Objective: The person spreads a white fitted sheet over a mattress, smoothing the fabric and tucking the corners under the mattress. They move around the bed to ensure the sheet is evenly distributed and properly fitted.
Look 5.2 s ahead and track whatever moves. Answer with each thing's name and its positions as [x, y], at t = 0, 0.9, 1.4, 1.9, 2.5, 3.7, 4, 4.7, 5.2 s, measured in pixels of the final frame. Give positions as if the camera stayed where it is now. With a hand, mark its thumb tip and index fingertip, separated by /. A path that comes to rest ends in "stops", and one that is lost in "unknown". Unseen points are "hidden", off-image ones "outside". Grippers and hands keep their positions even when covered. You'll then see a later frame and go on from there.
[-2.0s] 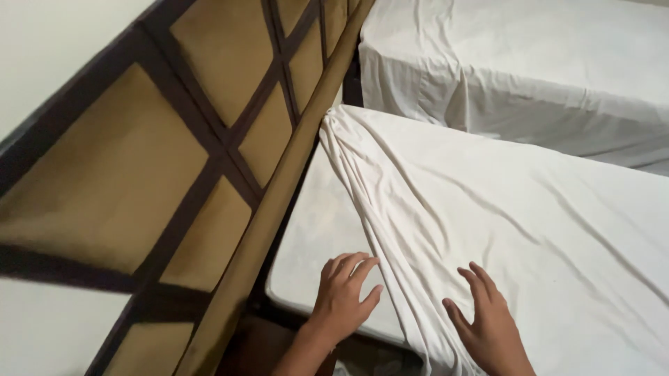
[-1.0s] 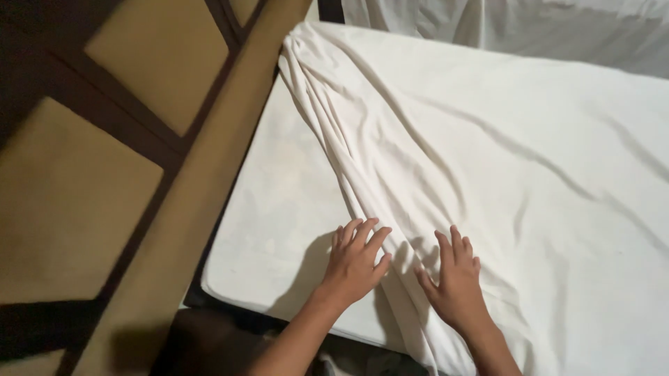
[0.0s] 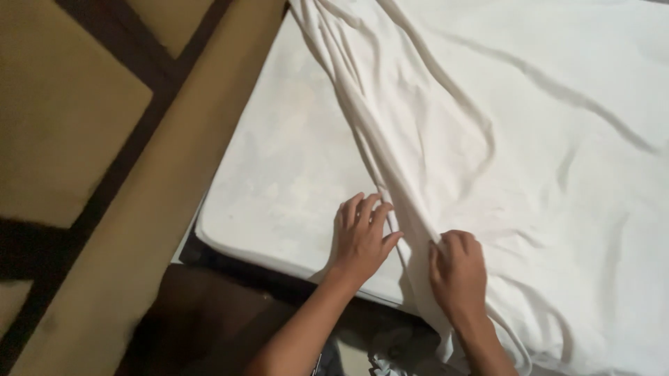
white fitted sheet: [507, 162] [457, 177] [440, 173] [470, 176] [454, 172] [501, 158] stops
left hand: [397, 235]/[390, 209] [322, 242]/[328, 240] [287, 262]/[279, 243] [325, 257]/[326, 245] [289, 270]/[292, 268] [379, 303]/[364, 266] [389, 276]/[370, 235] [391, 310]/[320, 185] unknown
right hand: [433, 248]/[442, 238] [351, 280]/[352, 269] [296, 298]/[297, 285] [323, 296]/[327, 287] [317, 297]/[320, 280] [433, 297]/[449, 258] [448, 276]/[461, 231] [663, 252]/outside outside

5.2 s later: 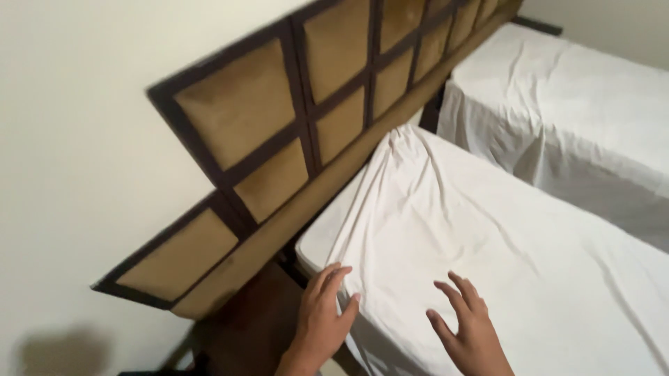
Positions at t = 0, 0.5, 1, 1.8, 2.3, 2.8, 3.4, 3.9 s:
left hand: [357, 296]/[348, 269] [315, 270]/[308, 244] [281, 258]/[275, 231] [236, 256]/[222, 235] [225, 257]/[205, 238] [217, 264]/[195, 247] [242, 252]/[224, 233] [272, 242]/[259, 221]
right hand: [429, 313]/[438, 285] [402, 272]/[412, 245] [362, 256]/[371, 229] [313, 227]/[317, 201] [293, 212]/[289, 186] [283, 213]/[277, 189] [310, 207]/[307, 183] [339, 206]/[339, 183]

